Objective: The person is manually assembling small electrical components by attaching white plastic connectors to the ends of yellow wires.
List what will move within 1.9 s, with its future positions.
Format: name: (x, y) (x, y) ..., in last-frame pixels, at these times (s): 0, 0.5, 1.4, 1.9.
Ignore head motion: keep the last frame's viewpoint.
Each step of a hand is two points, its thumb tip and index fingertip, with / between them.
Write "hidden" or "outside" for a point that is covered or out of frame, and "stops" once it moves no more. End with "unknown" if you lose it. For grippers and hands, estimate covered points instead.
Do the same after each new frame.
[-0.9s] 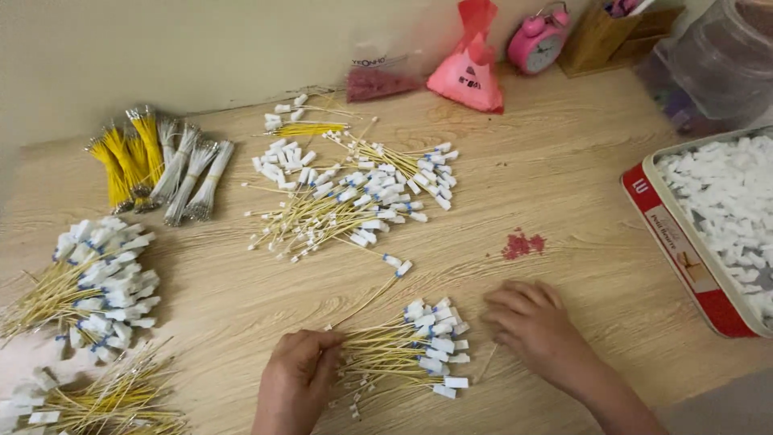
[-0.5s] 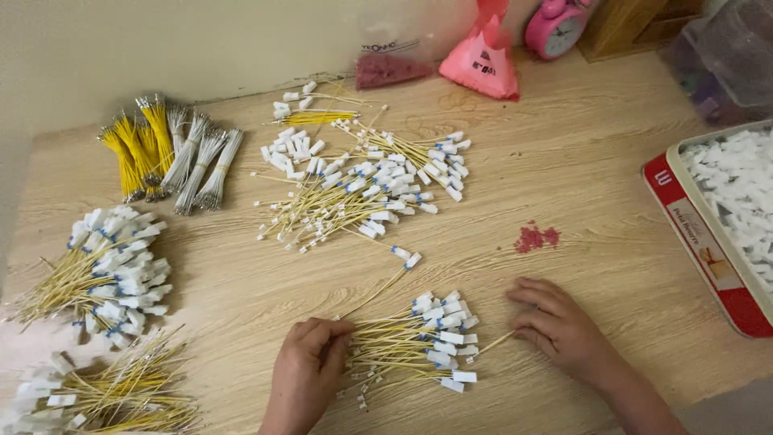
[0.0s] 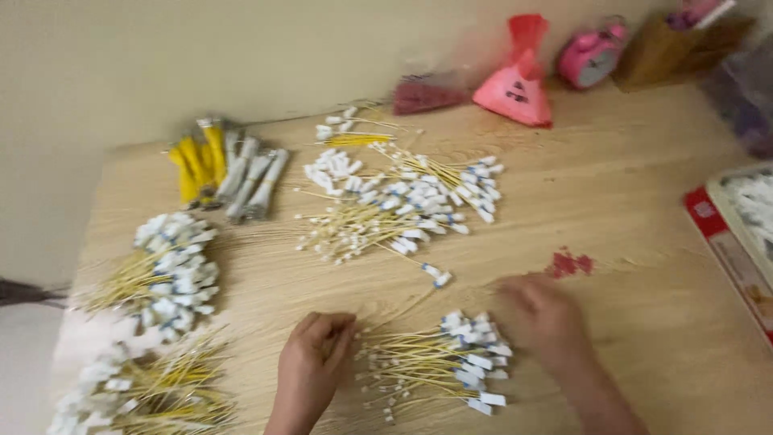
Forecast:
thin yellow wire: (481, 288) (504, 274) (392, 313) (394, 317)
left hand: (351, 330)/(348, 321) (365, 235)/(356, 222) (367, 292)/(369, 282) (375, 304)/(377, 301)
right hand: (510, 303)/(502, 286) (526, 271)/(537, 267) (427, 297)/(421, 293) (417, 313)/(413, 304)

